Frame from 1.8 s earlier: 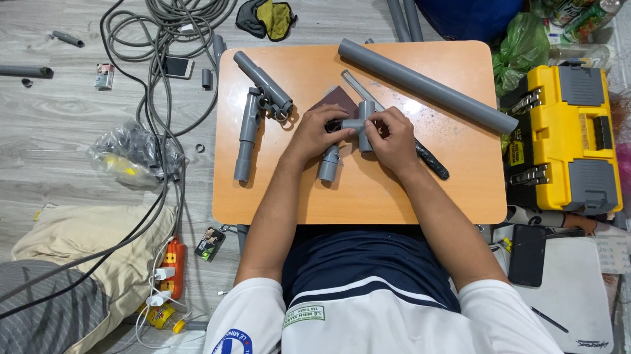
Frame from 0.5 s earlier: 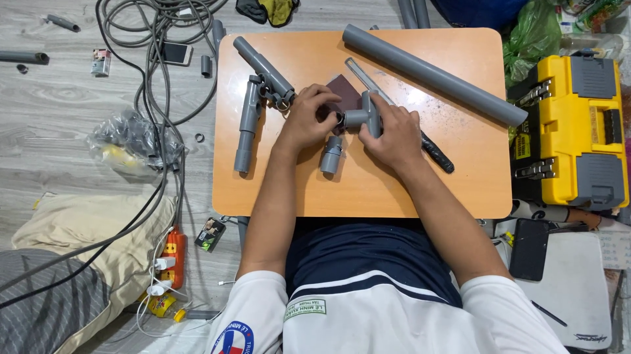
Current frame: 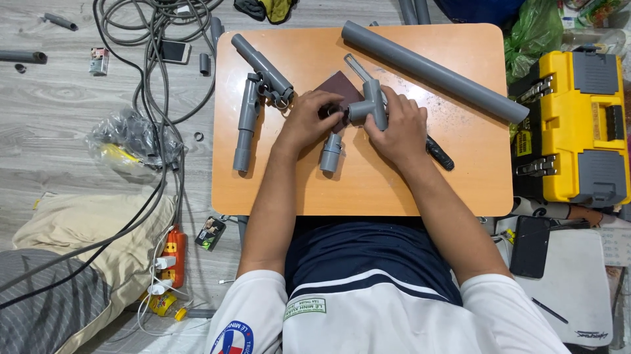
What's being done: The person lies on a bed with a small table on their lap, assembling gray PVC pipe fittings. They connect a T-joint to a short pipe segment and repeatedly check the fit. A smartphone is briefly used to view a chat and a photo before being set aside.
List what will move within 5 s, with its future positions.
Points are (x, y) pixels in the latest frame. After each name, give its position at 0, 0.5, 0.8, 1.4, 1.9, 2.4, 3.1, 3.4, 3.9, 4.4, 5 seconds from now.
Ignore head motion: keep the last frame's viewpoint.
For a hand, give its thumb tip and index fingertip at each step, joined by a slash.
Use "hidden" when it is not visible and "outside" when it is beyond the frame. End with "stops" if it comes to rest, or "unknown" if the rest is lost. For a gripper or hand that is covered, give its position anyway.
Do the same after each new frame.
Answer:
gray PVC T-joint: (371, 107) (374, 95) (380, 91) (375, 100) (377, 102) (379, 102) (375, 103) (373, 104) (371, 105) (374, 101) (378, 102)
short gray PVC pipe ring: (333, 109) (338, 96) (352, 104) (345, 104) (348, 105) (350, 106) (346, 108) (345, 109) (344, 110) (346, 108) (349, 108)
left hand: (341, 114)/(344, 97) (334, 86)/(346, 82) (349, 101)/(350, 88) (350, 104)/(347, 90) (353, 114)/(348, 94) (356, 114)/(350, 96) (350, 106)/(348, 94) (350, 108)/(347, 96) (343, 99)/(349, 105) (350, 104)/(350, 97) (354, 116)/(348, 96)
right hand: (368, 117)/(382, 87) (384, 103)/(396, 77) (390, 103)/(405, 74) (367, 114)/(392, 86) (372, 113)/(390, 85) (379, 111)/(393, 86) (370, 118)/(393, 84) (368, 119)/(390, 84) (366, 119)/(390, 85) (370, 116)/(388, 84) (376, 110)/(386, 89)

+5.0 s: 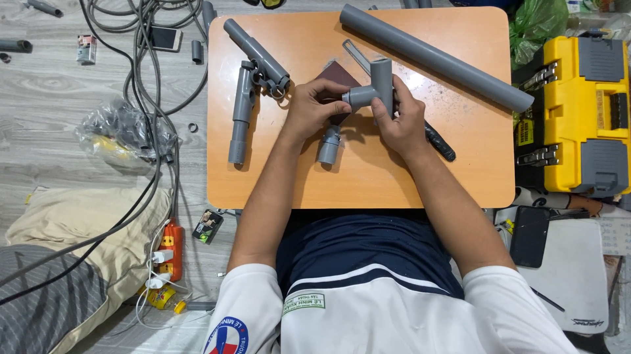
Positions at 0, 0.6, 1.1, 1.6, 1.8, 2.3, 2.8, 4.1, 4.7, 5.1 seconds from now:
left hand: (353, 107)/(346, 86) (357, 110)/(351, 90) (351, 101)/(347, 87) (346, 88)/(348, 86) (344, 86)/(347, 85) (347, 92)/(346, 86) (353, 100)/(348, 85) (359, 104)/(355, 90) (352, 98)/(345, 71) (350, 101)/(345, 81)
right hand: (376, 99)/(386, 77) (377, 98)/(387, 77) (375, 104)/(389, 75) (376, 106)/(392, 72) (375, 106)/(390, 73) (373, 106)/(388, 73) (375, 101)/(385, 73) (379, 98)/(395, 62) (371, 111)/(383, 65) (366, 107)/(376, 88)

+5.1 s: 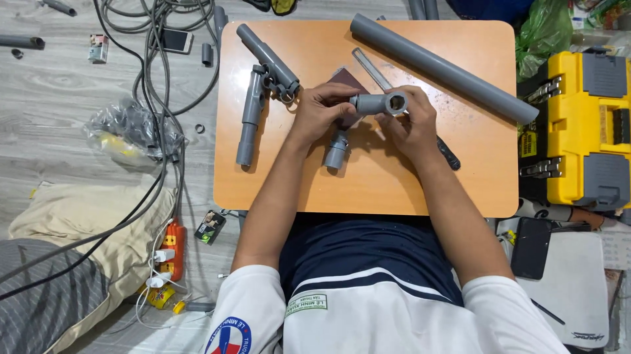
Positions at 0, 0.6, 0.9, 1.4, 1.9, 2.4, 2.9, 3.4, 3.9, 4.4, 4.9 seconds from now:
left hand: (359, 108)/(355, 88) (365, 114)/(361, 93) (365, 116)/(362, 93) (364, 116)/(364, 93) (362, 108)/(363, 90) (363, 116)/(363, 94) (364, 118)/(366, 96) (366, 117)/(366, 92) (364, 115)/(362, 94) stops
right hand: (375, 114)/(385, 96) (380, 102)/(392, 114) (381, 99)/(392, 117) (384, 100)/(393, 118) (385, 99)/(396, 114) (386, 98)/(396, 119) (391, 95)/(397, 120) (391, 94)/(399, 119) (380, 102)/(396, 113) (379, 106)/(392, 110) (375, 108)/(392, 110)

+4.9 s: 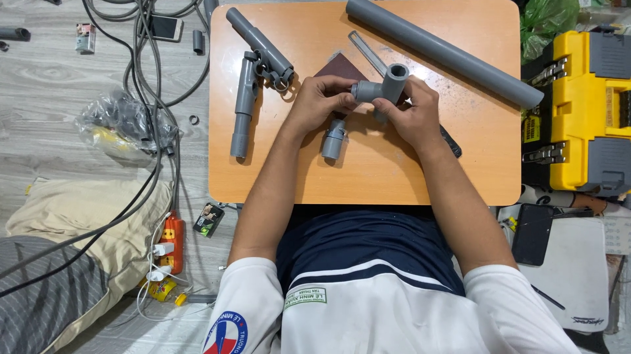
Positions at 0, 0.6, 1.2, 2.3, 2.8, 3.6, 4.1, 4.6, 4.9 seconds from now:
left hand: (357, 98)/(357, 82) (349, 82)/(353, 88) (349, 80)/(350, 94) (359, 99)/(358, 76) (359, 97)/(360, 73) (358, 96)/(357, 76) (354, 91)/(353, 79) (352, 89)/(353, 82) (349, 82)/(354, 88)
right hand: (372, 95)/(390, 97) (371, 99)/(383, 89) (370, 99)/(383, 81) (384, 85)/(395, 104) (391, 79)/(396, 105) (379, 86)/(391, 100) (372, 96)/(385, 92) (374, 96)/(382, 85) (374, 97)/(383, 79)

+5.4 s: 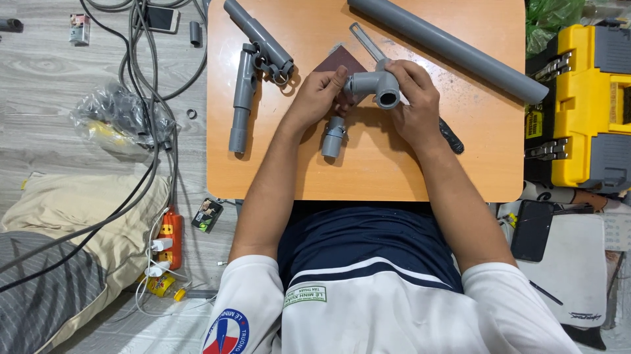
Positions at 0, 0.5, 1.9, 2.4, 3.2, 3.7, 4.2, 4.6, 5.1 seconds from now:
left hand: (346, 68)/(351, 97) (345, 64)/(350, 94) (355, 95)/(355, 73) (357, 95)/(355, 72) (356, 91)/(354, 66) (355, 93)/(356, 64) (355, 93)/(354, 66) (357, 92)/(353, 60) (356, 97)/(354, 69)
right hand: (379, 86)/(385, 64) (377, 88)/(385, 65) (381, 87)/(389, 88) (380, 87)/(390, 96) (377, 89)/(390, 99) (379, 88)/(388, 95) (377, 90)/(384, 87) (372, 93)/(383, 84) (376, 93)/(384, 90)

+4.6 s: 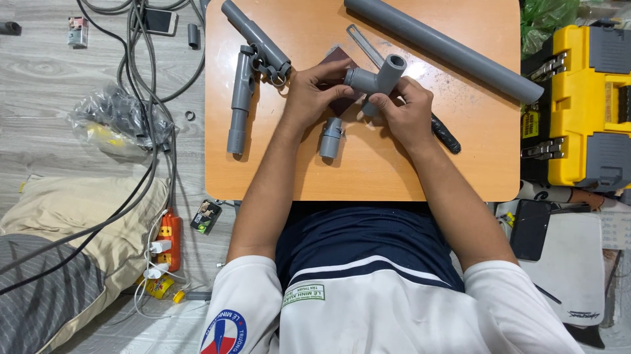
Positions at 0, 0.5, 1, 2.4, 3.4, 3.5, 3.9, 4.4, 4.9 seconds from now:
gray PVC T-joint: (380, 83) (379, 85) (380, 82) (364, 70) (357, 66) (357, 66) (356, 65) (359, 65) (362, 64)
short gray PVC pipe ring: (349, 78) (348, 83) (351, 80) (346, 68) (336, 64) (336, 64) (334, 62) hidden hidden
black smartphone: (529, 230) (529, 230) (529, 230) (529, 230) (532, 218) (532, 217) (534, 215) (540, 217) (554, 212)
left hand: (354, 93)/(350, 62) (353, 98)/(351, 70) (356, 95)/(355, 67) (356, 82)/(343, 48) (347, 75)/(338, 51) (347, 75)/(338, 52) (346, 73)/(337, 51) (347, 72)/(337, 51) (349, 67)/(338, 52)
right hand: (369, 94)/(380, 85) (374, 94)/(381, 91) (378, 90)/(382, 92) outside (520, 235)/(530, 226) (518, 234)/(527, 225) (518, 233)/(529, 224) (509, 229)/(558, 225) (517, 224)/(569, 222)

